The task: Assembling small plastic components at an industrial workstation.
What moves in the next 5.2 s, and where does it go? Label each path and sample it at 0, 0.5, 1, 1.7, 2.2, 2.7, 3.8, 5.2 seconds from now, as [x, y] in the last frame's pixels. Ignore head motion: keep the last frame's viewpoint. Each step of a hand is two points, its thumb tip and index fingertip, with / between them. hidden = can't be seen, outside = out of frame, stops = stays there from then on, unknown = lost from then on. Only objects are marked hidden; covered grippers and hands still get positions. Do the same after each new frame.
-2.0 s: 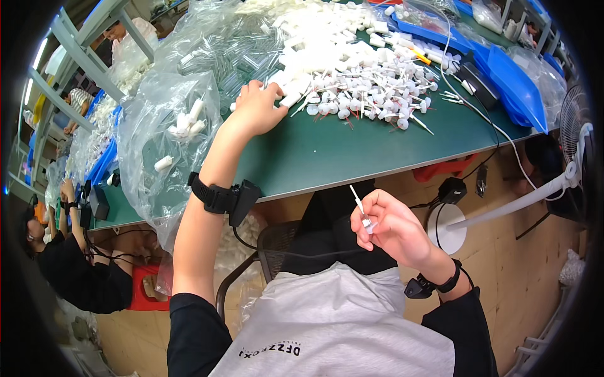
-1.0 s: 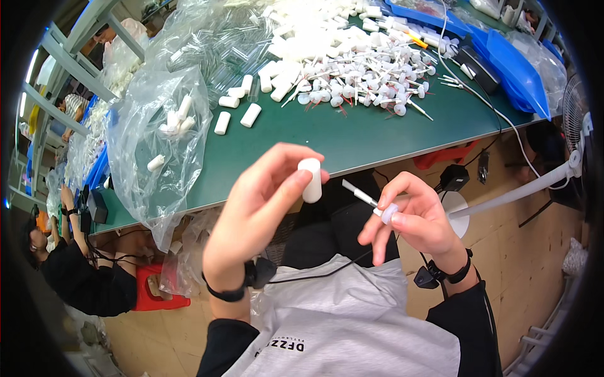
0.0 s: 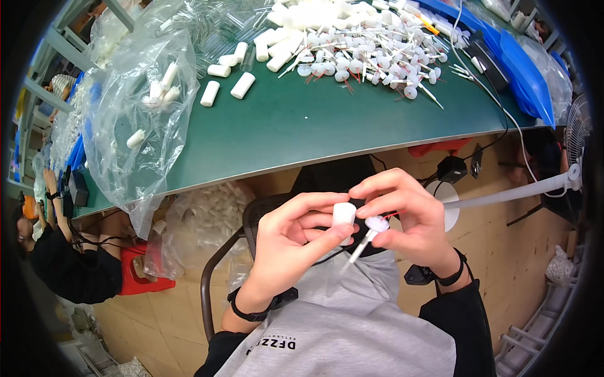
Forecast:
white cap with stem and red wires: [370, 233] [361, 226] [356, 212] [350, 209] [368, 210] [380, 205] [392, 183] [415, 183]
white foam cylinder: [343, 221] [342, 225] [352, 225] [344, 219] [355, 220] [362, 215] [376, 195] [397, 193]
left hand: [345, 228]/[344, 195] [339, 219]/[345, 197] [352, 228]/[338, 200] [354, 231]/[337, 208] [352, 232]/[348, 217] [359, 230]/[355, 203] [294, 150]/[296, 138] [277, 94]/[285, 63]
right hand: [366, 244]/[363, 212] [353, 243]/[357, 210] [361, 210]/[348, 200] [365, 213]/[351, 193] [357, 246]/[347, 209] [362, 231]/[359, 210] [379, 198]/[374, 184] [396, 204]/[393, 179]

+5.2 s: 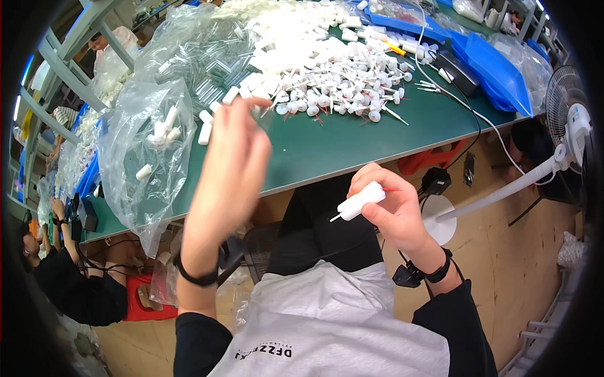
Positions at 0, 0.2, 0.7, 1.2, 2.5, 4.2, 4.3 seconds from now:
white cap with stem and red wires: [372, 193] [379, 205] [369, 225] [349, 226] [328, 221] hidden hidden
white foam cylinder: [356, 204] [360, 214] [348, 237] [338, 234] [327, 236] [297, 249] [297, 249]
clear tube: [257, 111] [303, 218] [320, 258] [326, 245] [326, 251] [295, 258] [295, 258]
left hand: [252, 135]/[256, 108] [307, 226]/[314, 193] [348, 259]/[338, 238] [341, 248]/[326, 233] [316, 232]/[347, 236] [290, 228]/[317, 219] [290, 227]/[317, 220]
right hand: [357, 213]/[351, 192] [365, 227]/[360, 200] [351, 247]/[346, 227] [331, 244]/[328, 226] [338, 230]/[325, 210] [306, 273]/[296, 230] [306, 272]/[296, 230]

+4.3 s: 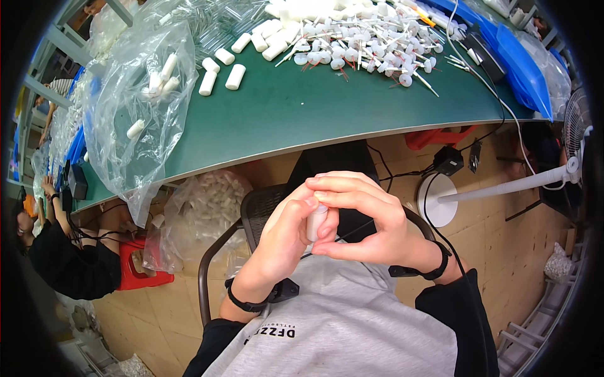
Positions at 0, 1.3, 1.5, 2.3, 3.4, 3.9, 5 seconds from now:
white foam cylinder: [315, 221] [327, 160] [325, 162] [327, 156] [323, 171] [327, 171] [327, 162]
clear tube: [312, 232] [327, 161] [325, 163] [327, 157] [323, 172] [328, 172] [328, 163]
left hand: [310, 194]/[340, 187] [334, 158]/[340, 174] [333, 161]/[338, 176] [337, 158]/[343, 175] [336, 177]/[336, 178] [319, 165]/[344, 179] [324, 161]/[339, 177]
right hand: [322, 248]/[319, 198] [309, 175]/[311, 171] [310, 178]/[309, 175] [310, 177]/[310, 170] [309, 201]/[306, 178] [306, 204]/[302, 181] [316, 187]/[306, 168]

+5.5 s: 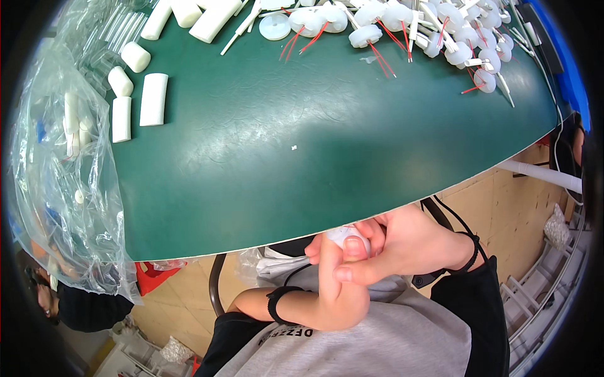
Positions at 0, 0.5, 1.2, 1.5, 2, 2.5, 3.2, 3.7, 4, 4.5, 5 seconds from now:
white cap with stem and red wires: [342, 233] [336, 230] [318, 251] [312, 257] [301, 255] [69, 201] stops
white foam cylinder: [357, 243] [350, 238] [324, 271] [316, 276] [303, 273] [72, 194] stops
clear tube: [358, 245] [351, 240] [324, 272] [316, 277] [303, 275] [72, 194] stops
white cap with stem and red wires: hidden hidden hidden hidden hidden hidden hidden [401, 24] outside hidden hidden
left hand: [350, 242]/[368, 232] [350, 240]/[365, 231] [298, 247]/[350, 250] [279, 259]/[366, 257] [279, 291]/[324, 264] [55, 240]/[55, 209] [212, 143]/[190, 103] [235, 155]/[218, 111] [237, 157]/[218, 117] [243, 151]/[221, 112] [247, 156]/[224, 120]
right hand: [343, 271]/[321, 228] [336, 274]/[316, 233] [318, 312]/[305, 242] [319, 312]/[293, 239] [327, 325]/[298, 253] [355, 300]/[342, 288] [440, 76]/[444, 33] [413, 40]/[412, 14] outside unknown

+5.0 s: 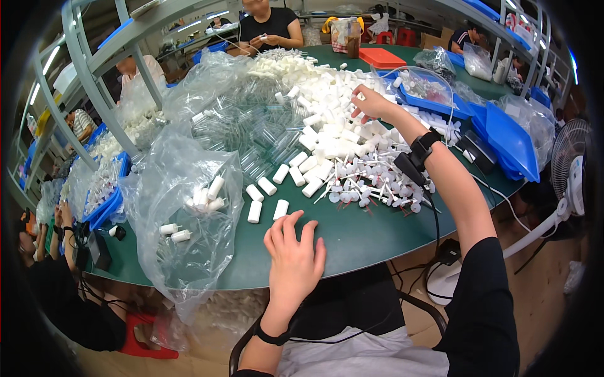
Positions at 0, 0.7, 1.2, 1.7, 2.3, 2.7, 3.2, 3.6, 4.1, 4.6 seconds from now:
white cap with stem and red wires: hidden hidden [391, 195] [389, 258] [384, 294] [378, 298] [374, 289] [368, 285] [369, 283] [371, 281]
white foam cylinder: hidden hidden [360, 214] [349, 275] [362, 293] [359, 293] [365, 295] [369, 296] [368, 295] [366, 291]
left hand: [317, 242]/[313, 225] [315, 240]/[311, 225] [314, 245]/[322, 228] [342, 277]/[344, 259] [360, 295]/[360, 276] [360, 295]/[357, 278] [363, 294]/[364, 280] [365, 295]/[367, 280] [368, 296]/[369, 279] [370, 297]/[359, 286]
right hand: [352, 100]/[353, 98] [353, 103]/[352, 100] [392, 203]/[384, 179] [397, 263]/[385, 246] [383, 298]/[379, 282] [373, 312]/[373, 289] [367, 297]/[371, 280] [371, 286]/[368, 274] [373, 287]/[368, 274] [378, 288]/[368, 268]

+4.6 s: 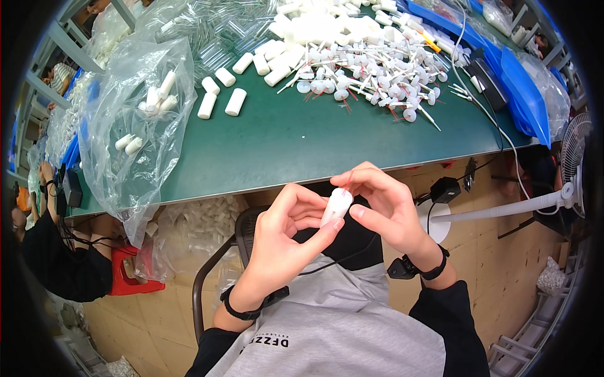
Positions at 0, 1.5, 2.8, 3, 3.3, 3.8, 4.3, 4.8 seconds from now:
white cap with stem and red wires: [341, 199] [359, 207] [237, 34] [236, 33] [248, 20] [316, 207] [378, 219] [374, 230]
white foam cylinder: [333, 213] [339, 216] [239, 45] [237, 44] [247, 37] [297, 223] [353, 223] [350, 236]
clear tube: hidden hidden hidden hidden [230, 37] [257, 181] [299, 227] [317, 246]
left hand: [338, 222]/[325, 204] [339, 226]/[336, 202] [248, 181]/[241, 158] unknown
right hand: [350, 210]/[338, 180] [341, 227]/[340, 209] [226, 37]/[236, 40] [223, 36]/[235, 39] [231, 30]/[244, 32] [307, 228]/[295, 209] [358, 240]/[362, 219] [351, 247]/[355, 230]

